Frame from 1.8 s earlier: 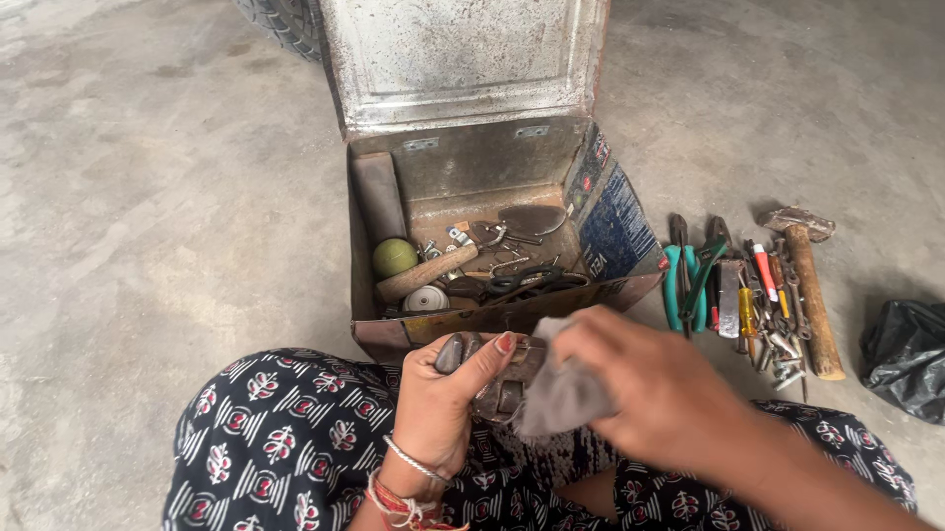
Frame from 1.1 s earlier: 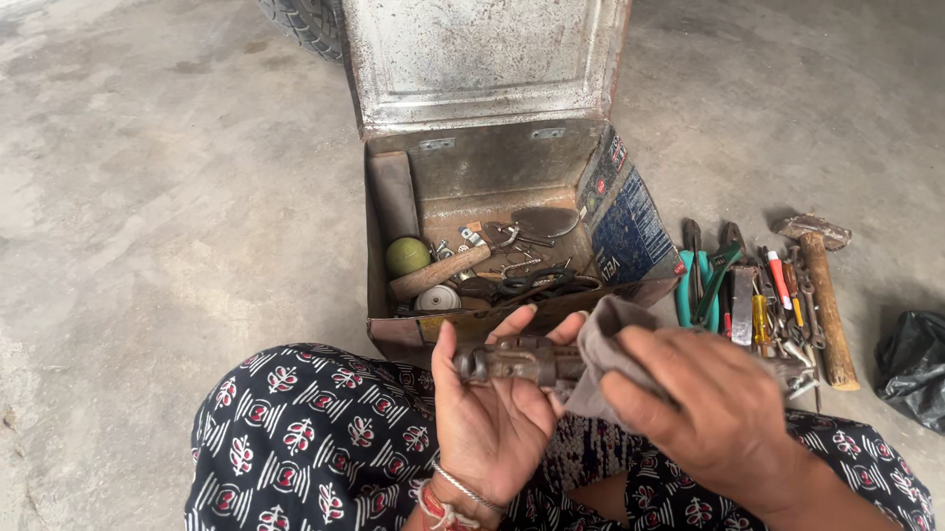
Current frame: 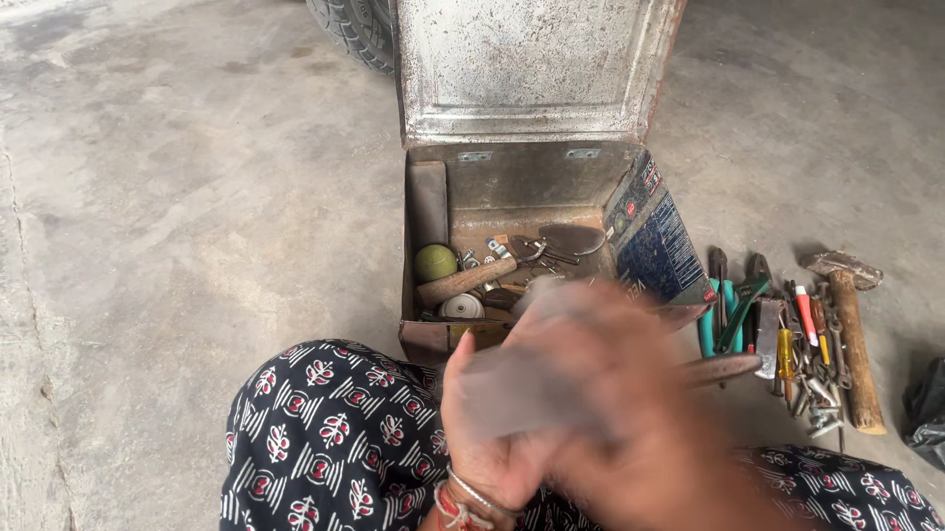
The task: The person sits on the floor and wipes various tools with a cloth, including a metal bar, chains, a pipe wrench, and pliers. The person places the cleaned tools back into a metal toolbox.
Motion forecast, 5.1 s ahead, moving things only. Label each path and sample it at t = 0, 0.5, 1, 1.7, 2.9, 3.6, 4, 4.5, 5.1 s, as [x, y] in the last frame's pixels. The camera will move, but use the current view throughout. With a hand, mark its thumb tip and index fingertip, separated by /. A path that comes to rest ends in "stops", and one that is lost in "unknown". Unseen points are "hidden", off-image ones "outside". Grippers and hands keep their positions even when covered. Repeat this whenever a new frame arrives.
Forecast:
rusty pipe wrench: [706, 370] [653, 387] [659, 378] [671, 359] [649, 346] [629, 341] [621, 369] [643, 394] [686, 454]
grey cloth rag: [529, 376] [497, 348] [537, 400] [544, 393] [667, 413] [678, 410] [656, 439] [768, 379] [725, 340]
left hand: [462, 343]/[548, 315] [437, 355]/[481, 310] [443, 336]/[532, 315] [473, 390]/[527, 289] [601, 302]/[641, 285] [595, 306]/[636, 294] [522, 279]/[581, 272] [522, 298]/[590, 262] [585, 353]/[659, 312]
right hand: [547, 440]/[549, 327] [456, 425]/[449, 357] [562, 435]/[546, 365] [545, 440]/[567, 318] [678, 454]/[681, 368] [667, 448]/[726, 280] [681, 490]/[683, 346] [731, 414]/[760, 275] [765, 276]/[763, 241]

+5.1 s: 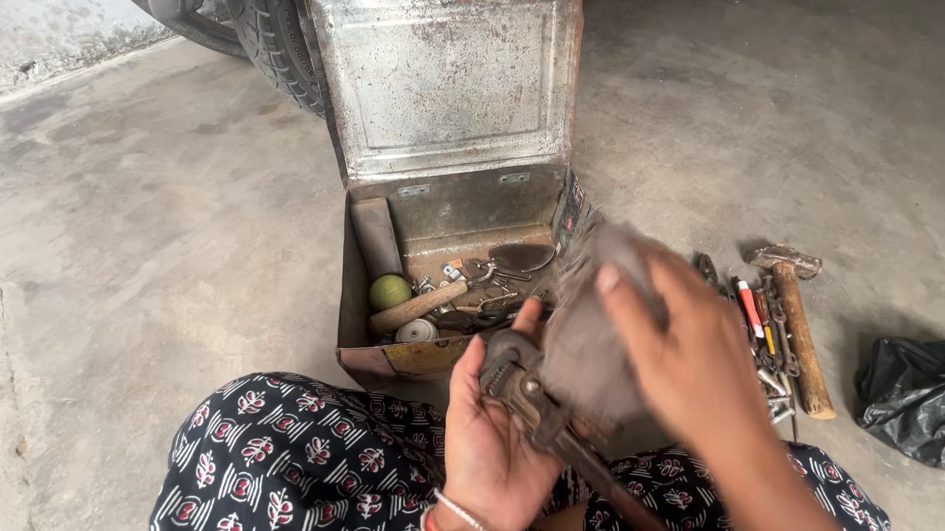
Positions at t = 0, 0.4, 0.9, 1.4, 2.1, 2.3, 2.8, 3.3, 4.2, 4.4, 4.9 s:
rusty pipe wrench: [561, 440] [580, 446] [605, 454] [630, 462] [609, 462] [584, 455] [393, 398] [405, 370] [475, 375] [479, 344] [492, 343]
grey cloth rag: [591, 332] [486, 388] [499, 410] [427, 417] [409, 406] [391, 412] [451, 386] [449, 444] [558, 478] [547, 455] [562, 458]
left hand: [470, 356]/[534, 312] [453, 366]/[504, 330] [437, 348]/[500, 302] [388, 355]/[457, 314] [396, 384]/[437, 343] [384, 402]/[391, 341] [389, 361]/[448, 330] [336, 338]/[397, 322] [429, 318]/[438, 317] [454, 329]/[467, 307] [456, 311]/[478, 286]
right hand: [604, 271]/[624, 239] [499, 352]/[512, 290] [483, 396]/[501, 340] [439, 446]/[437, 387] [402, 384]/[410, 330] [372, 418]/[372, 365] [454, 333]/[448, 297] [455, 439]/[466, 353] [542, 482]/[536, 436] [522, 455]/[519, 404] [543, 464]/[543, 412]

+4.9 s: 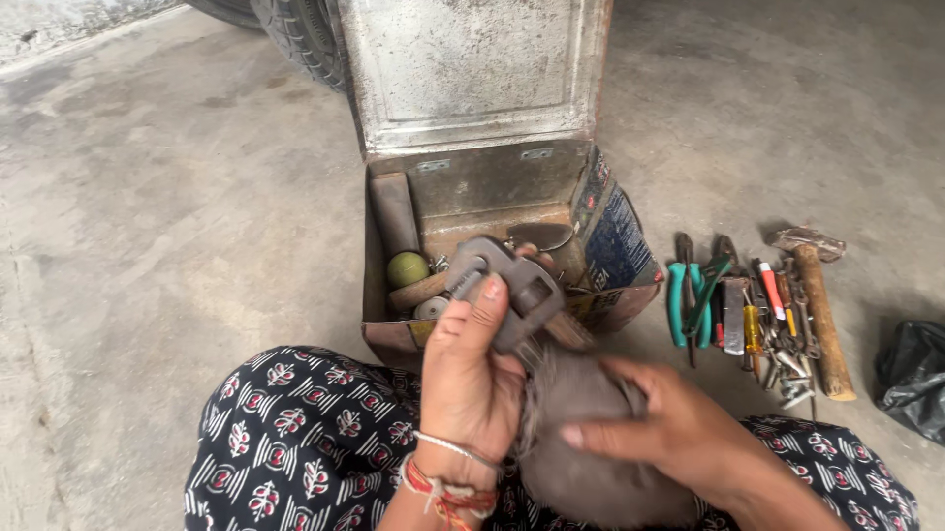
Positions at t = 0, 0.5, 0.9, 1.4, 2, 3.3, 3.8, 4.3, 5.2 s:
rusty pipe wrench: [527, 317] [589, 442] [599, 414] [697, 429] [659, 376] [529, 151] [491, 195] [505, 261] [495, 261]
grey cloth rag: [591, 435] [605, 341] [650, 334] [793, 462] hidden hidden hidden hidden hidden
left hand: [492, 284]/[512, 259] [526, 292]/[547, 290] [561, 322]/[583, 332] [599, 290]/[667, 288] [576, 263]/[636, 250] [449, 180]/[473, 191] [489, 216]/[486, 220] [476, 272]/[474, 253] [481, 299]/[487, 260]
right hand: [573, 440]/[569, 390] [650, 378]/[643, 288] [664, 297]/[690, 259] outside/[786, 474] [737, 412]/[718, 389] [525, 150]/[515, 147] [480, 202]/[495, 203] [512, 266]/[510, 258] [510, 270]/[508, 268]

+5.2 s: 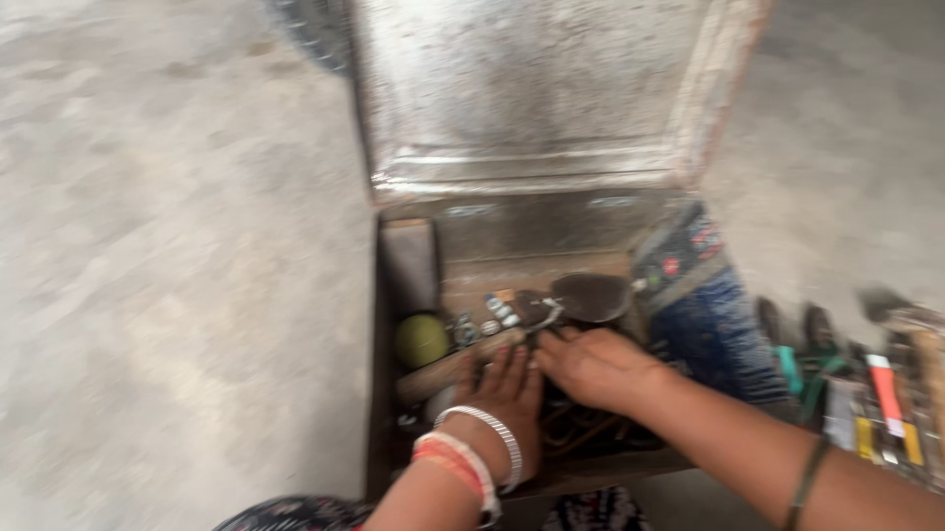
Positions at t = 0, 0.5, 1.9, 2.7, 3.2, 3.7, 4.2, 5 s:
rusty pipe wrench: [536, 347] [527, 346] [543, 376] stops
green adjustable wrench: [820, 381] [820, 381] [805, 381] outside outside outside outside outside
left hand: [524, 433]/[531, 360] [535, 422]/[540, 360] outside/[917, 487] outside outside outside outside outside
right hand: [560, 368]/[556, 361] [558, 352]/[554, 350] [819, 426]/[815, 410] outside outside outside outside outside

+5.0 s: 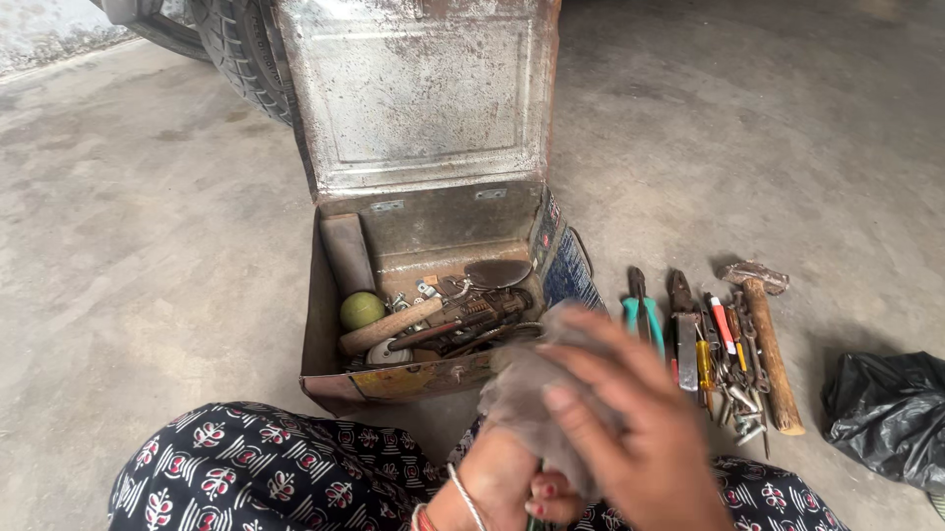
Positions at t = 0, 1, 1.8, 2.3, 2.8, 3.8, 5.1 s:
grey cloth rag: [539, 398] [527, 383] [519, 416] [577, 417] [501, 414] [598, 400] [611, 516]
green adjustable wrench: [534, 519] hidden hidden hidden hidden [554, 395] hidden
left hand: [545, 372]/[574, 427] [465, 339]/[554, 331] [472, 337]/[501, 278] [502, 364]/[550, 351] [471, 362]/[496, 355] [521, 400]/[536, 382] [548, 487]/[558, 456]
right hand: [558, 387]/[553, 348] [541, 432]/[521, 387] [510, 429]/[522, 357] [559, 433]/[571, 362] [510, 453]/[495, 367] [629, 417]/[597, 360] [588, 525]/[553, 451]

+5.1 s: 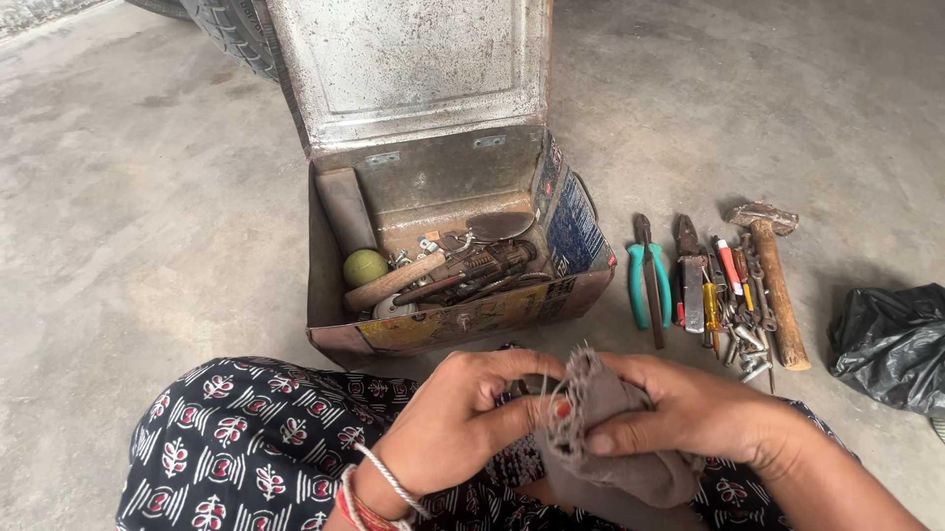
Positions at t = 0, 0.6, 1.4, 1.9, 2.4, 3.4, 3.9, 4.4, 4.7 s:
grey cloth rag: [613, 442] [570, 356] [489, 371] [613, 275] [567, 290] [698, 277] [597, 374] [570, 306] [575, 300]
green adjustable wrench: hidden [529, 353] [662, 366] [521, 310] [510, 334] [563, 321] [540, 291] [567, 336] [582, 362]
left hand: [550, 416]/[559, 388] [492, 321]/[530, 326] [515, 370]/[521, 344] [458, 310]/[495, 303] [462, 342]/[514, 327] [458, 322]/[522, 320] [538, 301]/[552, 301] [562, 351]/[583, 370] [571, 353]/[583, 396]
right hand: [590, 450]/[555, 388] [594, 359]/[557, 316] [504, 372]/[502, 316] [634, 278]/[649, 237] [569, 275]/[578, 262] [729, 251]/[720, 262] [613, 355]/[619, 324] [569, 348]/[562, 304] [602, 278]/[591, 283]

